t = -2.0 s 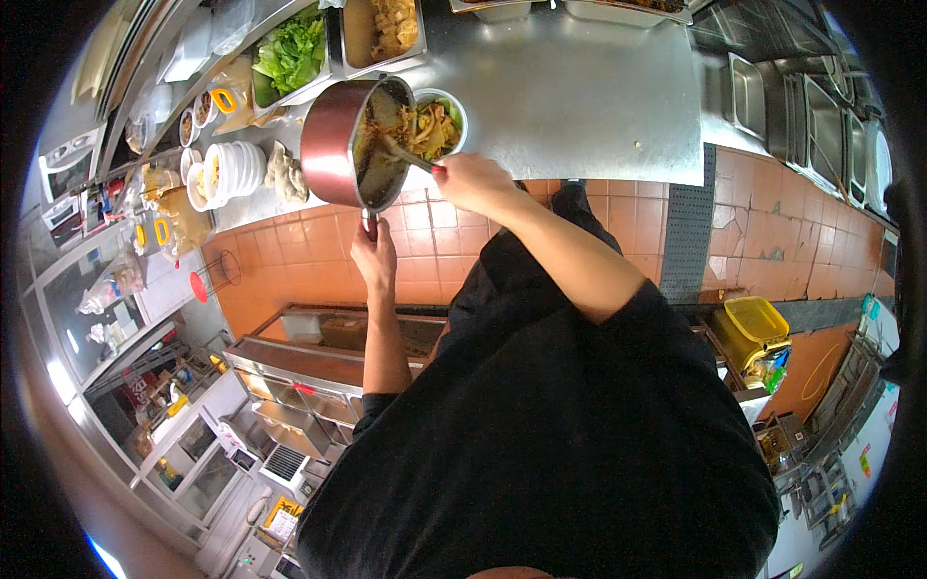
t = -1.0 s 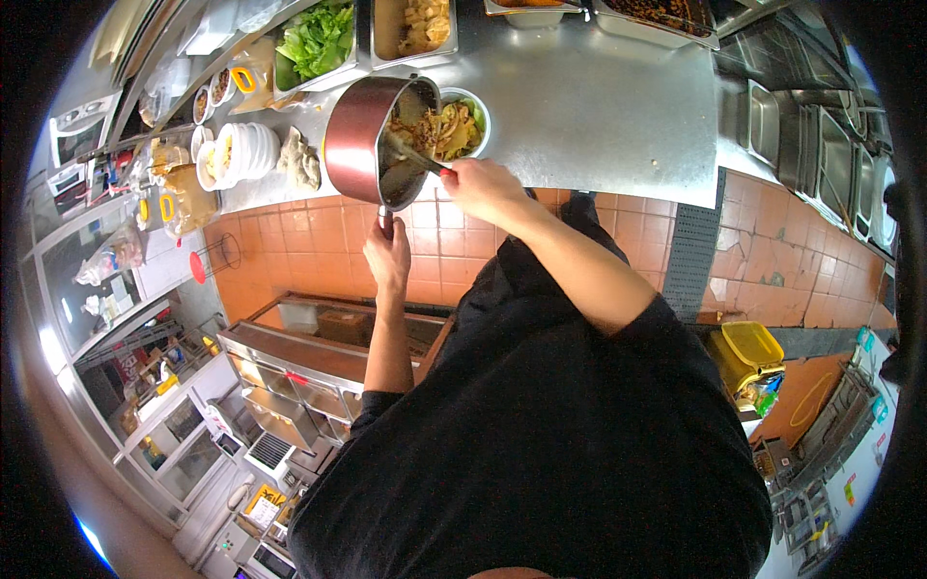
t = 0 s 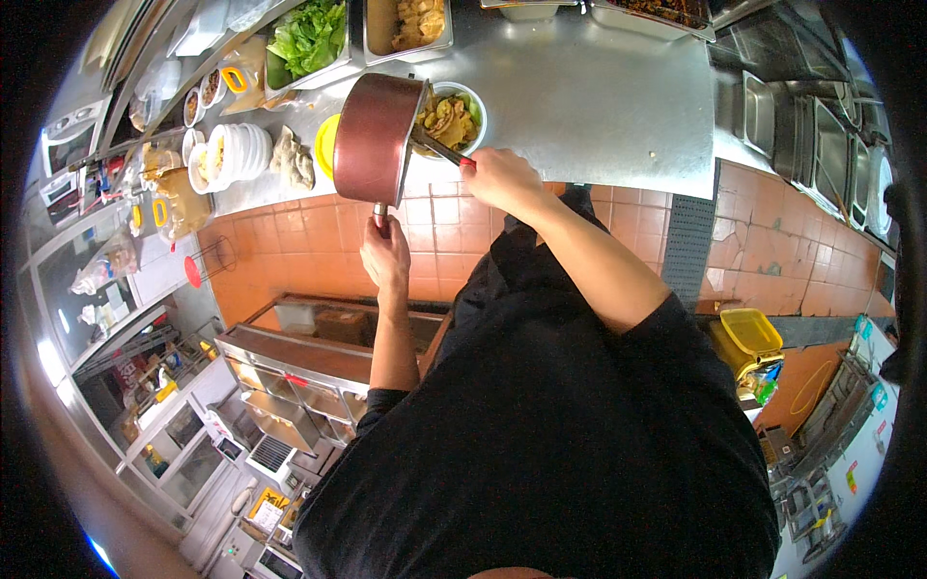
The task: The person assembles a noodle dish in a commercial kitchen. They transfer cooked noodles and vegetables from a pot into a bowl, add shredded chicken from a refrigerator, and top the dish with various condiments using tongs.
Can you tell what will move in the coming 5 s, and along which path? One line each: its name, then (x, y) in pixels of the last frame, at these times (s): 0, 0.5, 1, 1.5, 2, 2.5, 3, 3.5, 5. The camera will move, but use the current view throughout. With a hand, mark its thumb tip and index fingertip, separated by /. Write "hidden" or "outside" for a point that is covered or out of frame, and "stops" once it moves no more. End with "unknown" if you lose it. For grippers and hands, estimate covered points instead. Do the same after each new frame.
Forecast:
dark red saucepan: (380, 138) (362, 138) (366, 132) (375, 136) (378, 135) (370, 136) (376, 135) (371, 133) (622, 104)
metal tongs with red grips: (442, 149) (403, 163) (403, 160) (422, 158) (439, 148) (409, 142) (456, 138) (424, 142) (629, 117)
left hand: (389, 216)/(387, 225) (387, 212)/(386, 224) (391, 209)/(390, 218) (394, 210)/(391, 220) (394, 209)/(392, 219) (382, 211)/(380, 219) (383, 211)/(378, 216) (378, 211)/(376, 219) (604, 175)/(597, 187)
right hand: (466, 167)/(481, 175) (421, 188)/(437, 197) (426, 201)/(436, 203) (443, 193)/(453, 192) (458, 183)/(468, 185) (431, 169)/(443, 174) (472, 164)/(485, 171) (456, 159)/(470, 174) (649, 153)/(665, 145)

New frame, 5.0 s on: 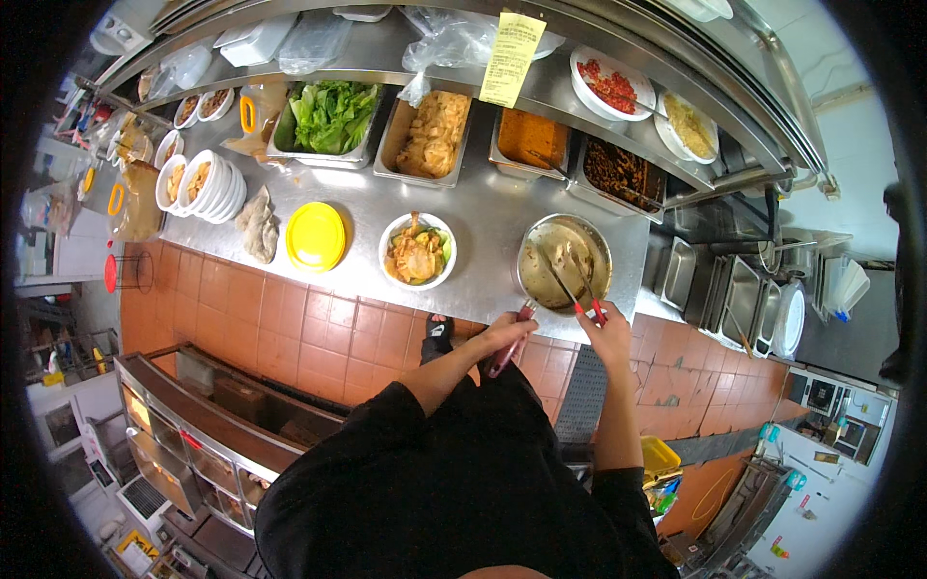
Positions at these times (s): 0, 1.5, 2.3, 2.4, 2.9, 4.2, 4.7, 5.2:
dark red saucepan: (563, 262) (578, 244) stops
yellow order ticket: (511, 59) (511, 59) (519, 65) (518, 66) (516, 72) (518, 79) stops
left hand: (536, 325)/(527, 333) (471, 95)/(461, 69) (498, 112)/(496, 110) (498, 112)/(495, 111) (496, 109)/(493, 112) (493, 118)/(487, 120) stops
right hand: (582, 313)/(595, 306) (563, 202)/(572, 197) (502, 83)/(503, 78) (500, 84)/(502, 78) (523, 91)/(517, 89) (523, 89)/(519, 82) (529, 97)/(521, 90) (504, 93)/(502, 87)

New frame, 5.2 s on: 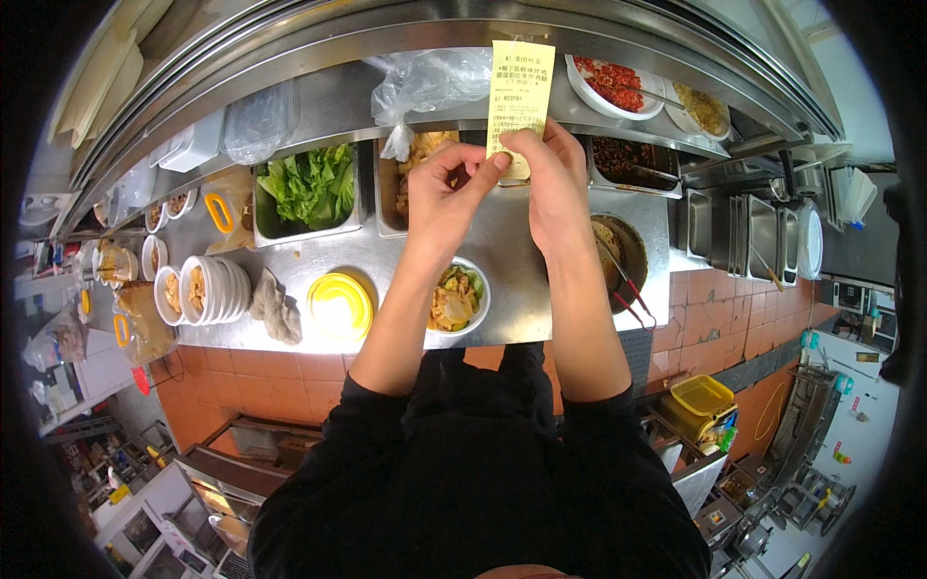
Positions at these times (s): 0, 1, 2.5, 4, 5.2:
metal tongs with red grips: (623, 281) (623, 281) (623, 281) hidden (607, 266)
white bowl of noodles and chicken: (455, 297) (455, 297) (455, 297) (384, 290) (384, 295)
white plastic takeaway bowl: hidden hidden hidden (615, 259) (489, 253)
left hand: (502, 162)/(497, 166) (499, 179)/(495, 183) (444, 320)/(450, 319) (354, 327)/(360, 323) (374, 322)/(372, 316)
right hand: (512, 134)/(505, 123) (513, 162)/(510, 152) (773, 14)/outside (625, 293)/(619, 287) (624, 295)/(635, 275)

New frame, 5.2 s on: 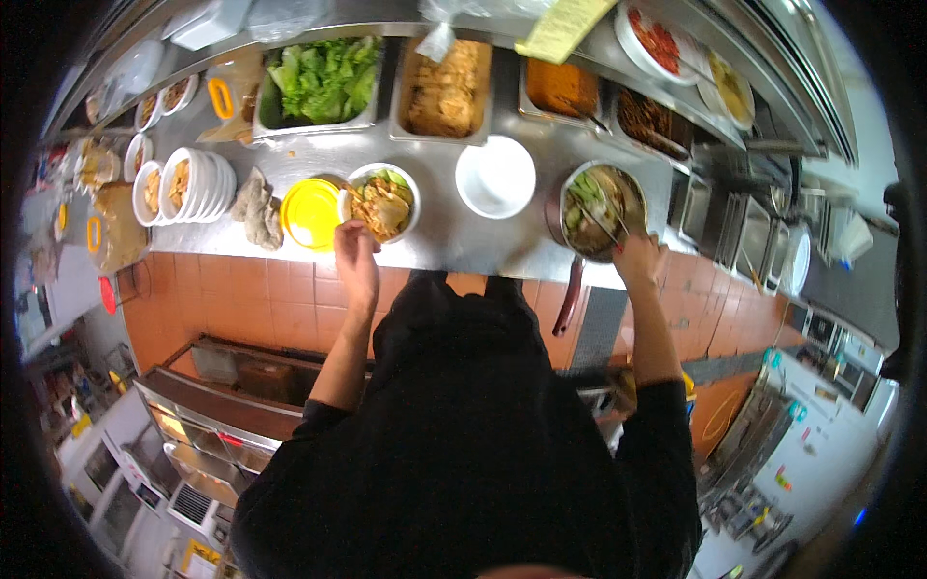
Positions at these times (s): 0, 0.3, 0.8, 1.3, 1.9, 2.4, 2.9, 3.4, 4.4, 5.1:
metal tongs with red grips: (607, 220) (652, 242) (335, 84) (334, 64) (577, 225) (546, 226) (525, 215) (525, 218) (592, 263) (636, 333)
green lettuce leaf: hidden hidden hidden hidden (527, 146) (500, 181) stops
left hand: (365, 230)/(362, 224) (415, 248)/(417, 243) (386, 338)/(394, 341) (390, 328)/(398, 330) (377, 291)/(381, 294) (382, 276)/(384, 281) (379, 282)/(382, 287) (403, 288)/(405, 285) (509, 135)/(508, 137) (535, 279)/(510, 302)
right hand: (618, 252)/(632, 235) (669, 278)/(684, 265) (359, 98)/(383, 105) (358, 83)/(375, 85) (577, 265)/(572, 266) (550, 266)/(562, 263) (530, 245)/(538, 243) (531, 256)/(542, 251) (575, 300)/(578, 295) (605, 353)/(602, 357)

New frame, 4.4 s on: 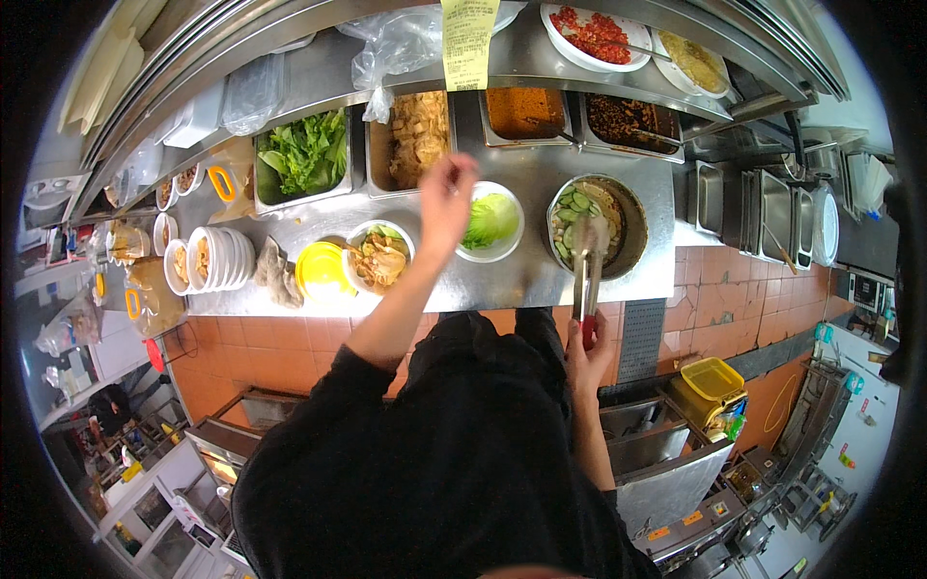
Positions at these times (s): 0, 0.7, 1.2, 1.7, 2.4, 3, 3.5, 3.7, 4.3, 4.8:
dark red saucepan: (597, 227) (597, 227) (597, 227) (590, 221) (591, 217) (607, 217) (593, 192) (595, 185) stops
metal tongs with red grips: (587, 282) (651, 342) (672, 361) (644, 401) (708, 329) (682, 83) (643, 55) (645, 56) (676, 66) (703, 125)
left hand: (474, 173)/(474, 175) (541, 306)/(521, 331) (529, 306)/(516, 285) (590, 286)/(584, 291) (574, 276)/(566, 281) (591, 297)/(579, 305) (581, 279)/(572, 284) (584, 276)/(574, 284) stops
right hand: (578, 323)/(582, 316) (625, 370)/(624, 374) (648, 383)/(647, 389) (631, 404)/(626, 412) (686, 356)/(679, 358) (721, 127)/(726, 119) (676, 65)/(698, 54) (678, 58)/(705, 51) (696, 84)/(721, 96) (742, 183)/(742, 181)

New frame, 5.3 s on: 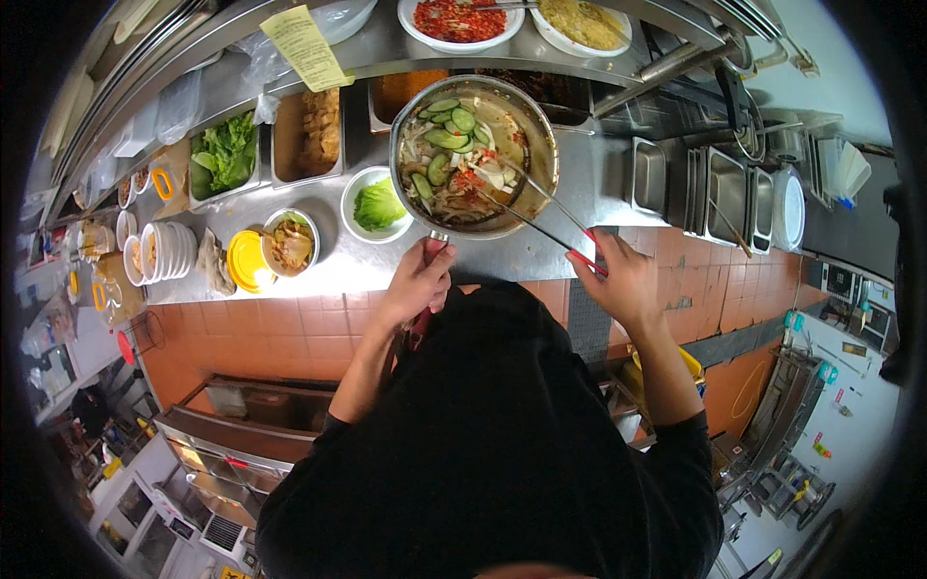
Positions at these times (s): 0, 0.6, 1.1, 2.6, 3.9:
dark red saucepan: (474, 158) (490, 160) (507, 163) (507, 214) (491, 179)
metal tongs with red grips: (542, 214) (613, 138) (610, 46) (556, 244) (589, 169)
left hand: (454, 249)/(446, 257) (465, 250)/(458, 256) (475, 249)/(469, 256) (463, 279)/(453, 284) (483, 240)/(478, 249)
right hand: (578, 258)/(596, 232) (641, 193)/(651, 178) (630, 75)/(653, 76) (593, 285)/(605, 259) (652, 205)/(648, 167)

